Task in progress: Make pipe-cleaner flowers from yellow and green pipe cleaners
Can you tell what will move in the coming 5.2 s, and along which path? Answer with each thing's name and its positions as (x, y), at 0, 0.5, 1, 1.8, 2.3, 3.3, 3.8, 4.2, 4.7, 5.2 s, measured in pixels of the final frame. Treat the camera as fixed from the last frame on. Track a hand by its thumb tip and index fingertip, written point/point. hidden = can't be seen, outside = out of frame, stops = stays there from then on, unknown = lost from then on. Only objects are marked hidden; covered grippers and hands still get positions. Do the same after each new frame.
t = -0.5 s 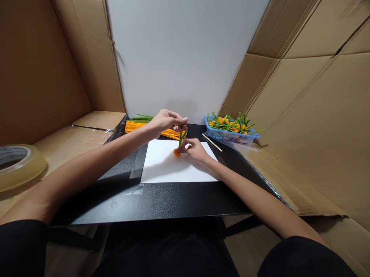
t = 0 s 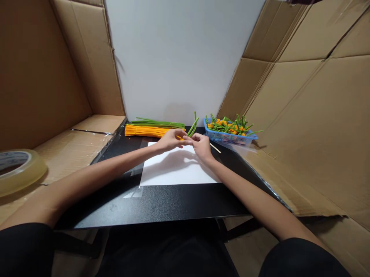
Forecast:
yellow pipe-cleaner flower with green stem: (188, 135) (185, 138) (183, 140) (182, 138) (183, 139) (182, 142) (182, 142) (182, 139) (183, 140) (186, 137)
left hand: (193, 142)/(187, 136) (188, 147)/(182, 145) (186, 145)/(180, 143) (185, 143)/(180, 138) (184, 142)/(181, 138) (187, 144)/(182, 142) (186, 142)/(182, 141) (186, 140)/(180, 139) stops
right hand: (182, 136)/(189, 143) (183, 139)/(186, 137) (184, 141)/(180, 141) (184, 140)/(183, 139) (184, 140)/(180, 142) (184, 141)/(183, 143) (183, 141)/(185, 143) (183, 140)/(185, 140) stops

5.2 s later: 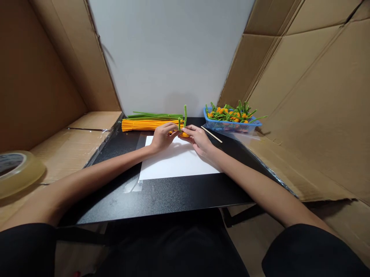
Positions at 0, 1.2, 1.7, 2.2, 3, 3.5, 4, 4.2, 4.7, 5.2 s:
left hand: (182, 131)/(180, 133) (180, 133)/(182, 134) (180, 131)/(178, 130) (183, 129)/(179, 131) (181, 131)/(181, 135) (182, 128)/(178, 132) (182, 126)/(179, 131) (179, 127)/(178, 132) (185, 124)/(182, 126) (187, 127)/(181, 124)
right hand: (181, 128)/(185, 130) (182, 129)/(182, 126) (181, 133)/(179, 127) (181, 128)/(181, 127) (181, 130)/(183, 128) (180, 130)/(182, 129) (180, 126)/(184, 127) (180, 126)/(184, 129) (185, 123)/(187, 125) (186, 120)/(188, 124)

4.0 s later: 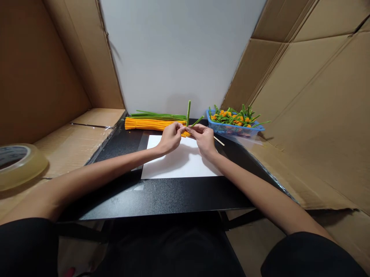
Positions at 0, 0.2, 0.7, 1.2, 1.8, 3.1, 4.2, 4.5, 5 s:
right hand: (185, 127)/(188, 128) (184, 127)/(188, 130) (190, 124)/(192, 126) (192, 121)/(192, 125) (188, 123)/(191, 128) (186, 127)/(189, 128) (192, 132)/(189, 133) (186, 129)/(189, 124) (188, 138)/(182, 139)

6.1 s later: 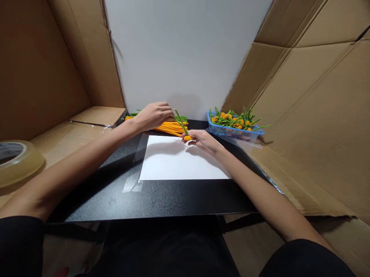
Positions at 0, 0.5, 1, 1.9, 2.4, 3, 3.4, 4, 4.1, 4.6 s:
yellow pipe-cleaner flower with green stem: (185, 132) (181, 134) (176, 136) (176, 136) (176, 136) (176, 136) (176, 136) (179, 141) (180, 141) (182, 137)
left hand: (170, 118)/(175, 118) (163, 132)/(163, 132) (162, 131)/(160, 132) (153, 132)/(154, 132) (153, 131)/(155, 130) (187, 168)/(184, 172) (187, 172)/(184, 177) (180, 145)/(178, 146) (181, 145)/(180, 145) (183, 139)/(179, 138)
right hand: (187, 135)/(183, 139) (167, 140)/(162, 135) (145, 142)/(145, 137) (151, 149)/(147, 140) (177, 133)/(174, 135) (184, 139)/(179, 139) (188, 139)/(186, 138) (178, 141)/(181, 142) (178, 144)/(182, 142) (179, 137)/(182, 135)

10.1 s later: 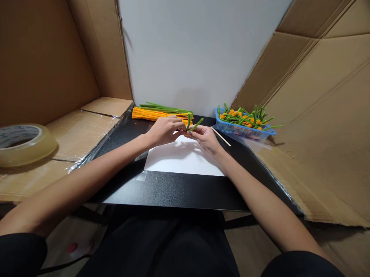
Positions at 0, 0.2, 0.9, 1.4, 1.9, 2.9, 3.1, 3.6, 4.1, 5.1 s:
yellow pipe-cleaner flower with green stem: (189, 129) (191, 127) (189, 130) (187, 132) (189, 130) (194, 131) (195, 131) (197, 127) (194, 127) (185, 125)
left hand: (186, 132)/(184, 132) (189, 130)/(185, 131) (190, 133)/(185, 135) (187, 133)/(186, 135) (185, 134)/(181, 139) (191, 134)/(189, 136) (189, 134)/(189, 137) (190, 133)/(191, 135) (194, 126)/(188, 130) (183, 123)/(180, 120)

